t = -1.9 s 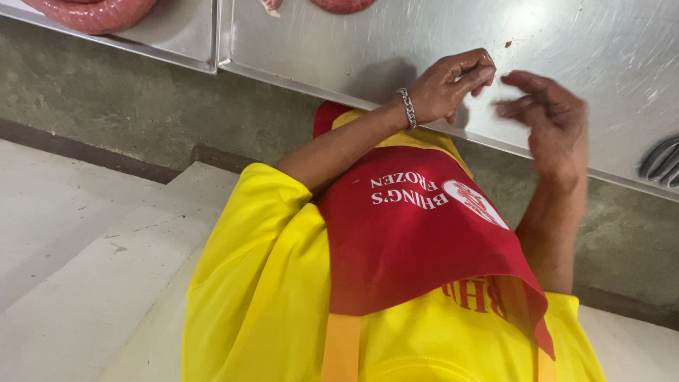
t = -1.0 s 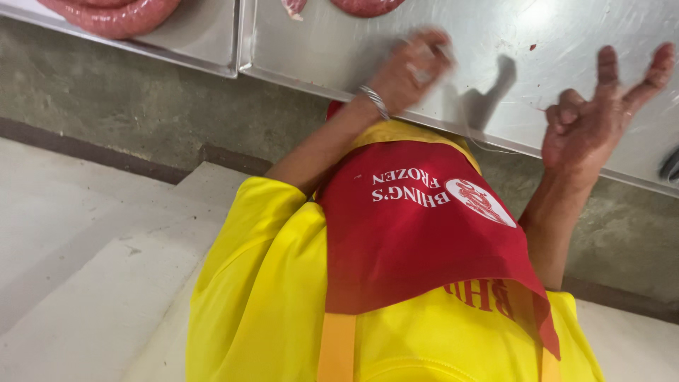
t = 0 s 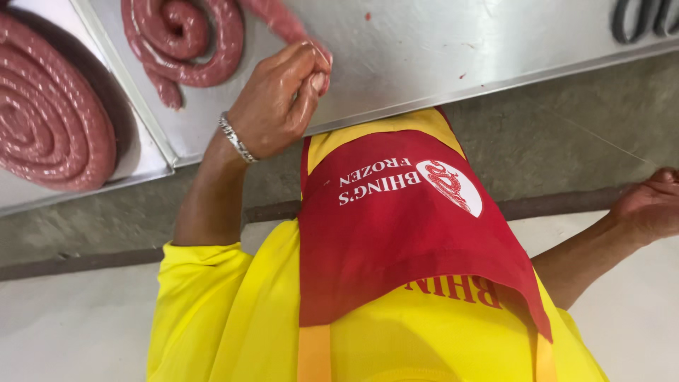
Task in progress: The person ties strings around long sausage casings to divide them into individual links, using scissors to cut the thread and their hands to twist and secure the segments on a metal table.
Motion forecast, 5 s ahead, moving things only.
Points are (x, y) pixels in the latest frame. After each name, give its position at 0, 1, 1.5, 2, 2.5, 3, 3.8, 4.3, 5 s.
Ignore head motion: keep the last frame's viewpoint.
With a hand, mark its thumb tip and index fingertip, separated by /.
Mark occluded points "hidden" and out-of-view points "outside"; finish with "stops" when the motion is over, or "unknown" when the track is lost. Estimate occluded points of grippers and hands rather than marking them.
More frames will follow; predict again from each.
long loosely coiled sausage: (217, 37) (286, 33) (267, 54) (256, 48) (241, 59) (238, 63) (244, 59) (249, 58) (233, 59)
thin white string: (599, 138) (486, 88) (415, 57) (430, 56) (423, 67) (421, 57) (433, 69) (474, 92) (486, 90)
left hand: (323, 71)/(327, 68) (380, 84)/(370, 70) (385, 106)/(357, 102) (417, 40)/(421, 45) (413, 68)/(415, 60) (418, 69)/(418, 73) (399, 37)/(404, 55) (378, 27)/(389, 43) (378, 24)/(389, 32)
right hand: outside (408, 98)/(403, 54) (420, 83)/(423, 77) (417, 84)/(434, 50) (434, 69)/(437, 66) (430, 56)/(434, 51) (465, 75)/(466, 78) (546, 110)/(552, 102) (590, 111)/(577, 101)

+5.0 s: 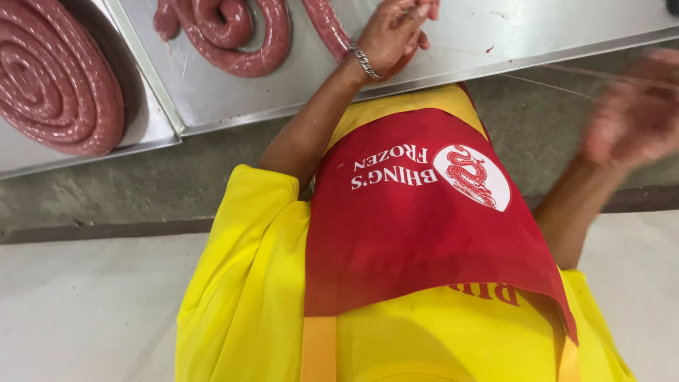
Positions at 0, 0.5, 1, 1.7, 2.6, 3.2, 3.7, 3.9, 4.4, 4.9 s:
long loosely coiled sausage: (274, 30) (275, 29) (283, 24) (289, 26) (291, 30) (289, 31) (289, 32) (291, 33) (295, 23) (288, 27)
thin white string: (536, 80) (526, 97) hidden hidden (492, 72) (488, 51) (522, 120) (531, 112) (449, 23) (462, 30)
left hand: outside/(435, 8) (462, 19)/(459, 35) (463, 24)/(450, 7) (438, 30)/outside (457, 53)/(461, 47) (445, 24)/(456, 28) (444, 12)/(446, 30) (450, 19)/(456, 31) (460, 25)/(459, 21) (440, 30)/(456, 33)
right hand: (654, 110)/(640, 98) (555, 113)/(565, 133) outside/(487, 2) (447, 24)/(455, 22) (474, 16)/(476, 20) (544, 48)/(535, 49) (595, 147)/(589, 150) (568, 117)/(570, 123) (451, 86)/(454, 61) (458, 37)/(462, 19)

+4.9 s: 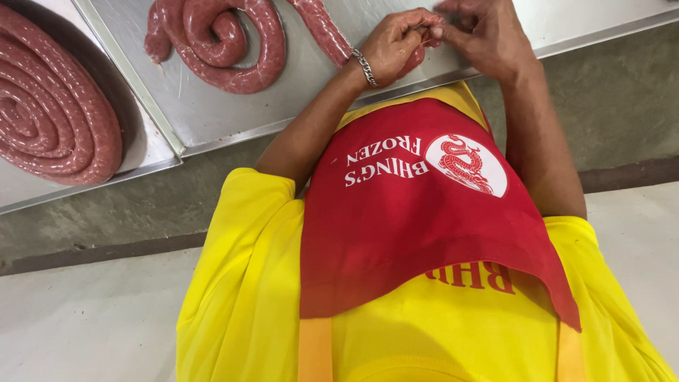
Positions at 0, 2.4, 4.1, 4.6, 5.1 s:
long loosely coiled sausage: (269, 37) (244, 50) (265, 26) (265, 26) (272, 20)
thin white string: (443, 23) (433, 30) (464, 32) (455, 22) (446, 12)
left hand: (422, 26)/(438, 27) outside/(375, 4) outside unknown
right hand: (439, 32)/(441, 13) (596, 0)/outside outside outside outside

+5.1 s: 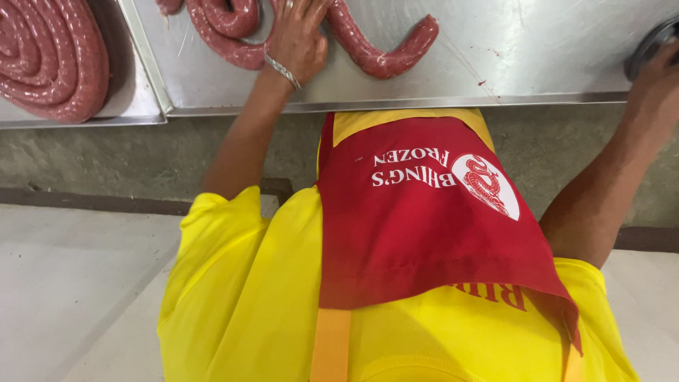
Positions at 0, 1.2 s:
long loosely coiled sausage: (339, 23) (411, 15)
gray-handled scissors: (656, 48) outside
left hand: (320, 35)/(326, 12) (465, 90)/(463, 73)
right hand: (650, 45)/(669, 37) (500, 111)/(504, 69)

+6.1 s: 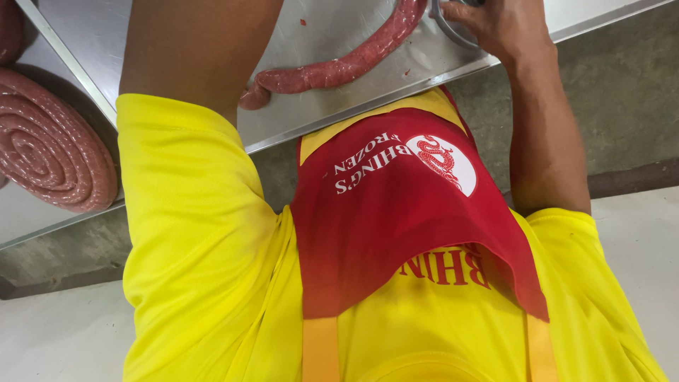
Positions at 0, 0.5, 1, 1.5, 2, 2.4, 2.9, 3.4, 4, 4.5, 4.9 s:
long loosely coiled sausage: (329, 72) (329, 72) (329, 72) (329, 72) (329, 72) (329, 72) (329, 72) (329, 72) (329, 72) (329, 72) (283, 68)
thin white string: hidden hidden (484, 8) (449, 37) (459, 12) (437, 51) (398, 91) (464, 45) (511, 23) (541, 24) (508, 7)
gray-handled scissors: (454, 19) (614, 0) outside outside stops
right hand: (453, 18)/(466, 1) (612, 2)/outside outside outside/(556, 7) (372, 68)/(348, 64) (387, 77)/(378, 35) (455, 54)/(443, 46) (526, 16)/outside (535, 17)/outside (565, 15)/outside (500, 11)/outside

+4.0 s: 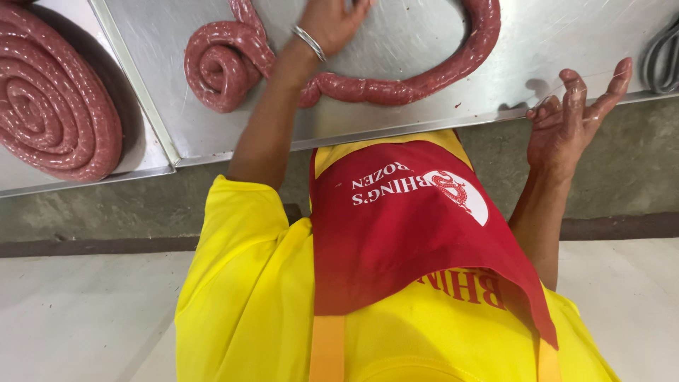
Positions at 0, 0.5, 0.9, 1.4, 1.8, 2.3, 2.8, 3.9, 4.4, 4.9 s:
long loosely coiled sausage: (345, 88) (345, 88) (319, 86) (315, 101) (350, 58) (353, 48) (322, 43) (334, 61) (331, 57) (331, 71)
thin white string: (552, 93) (580, 101) (553, 79) (542, 58) (557, 73) hidden hidden (531, 77) (533, 76) (485, 114)
right hand: (571, 93)/(625, 71) (600, 98)/(642, 77) (541, 81)/(610, 55) (518, 73)/(582, 40) (548, 82)/(607, 63) (488, 62)/(553, 23) (439, 40)/outside (407, 76)/(409, 73) (449, 38)/(448, 36) (528, 146)/(521, 154)

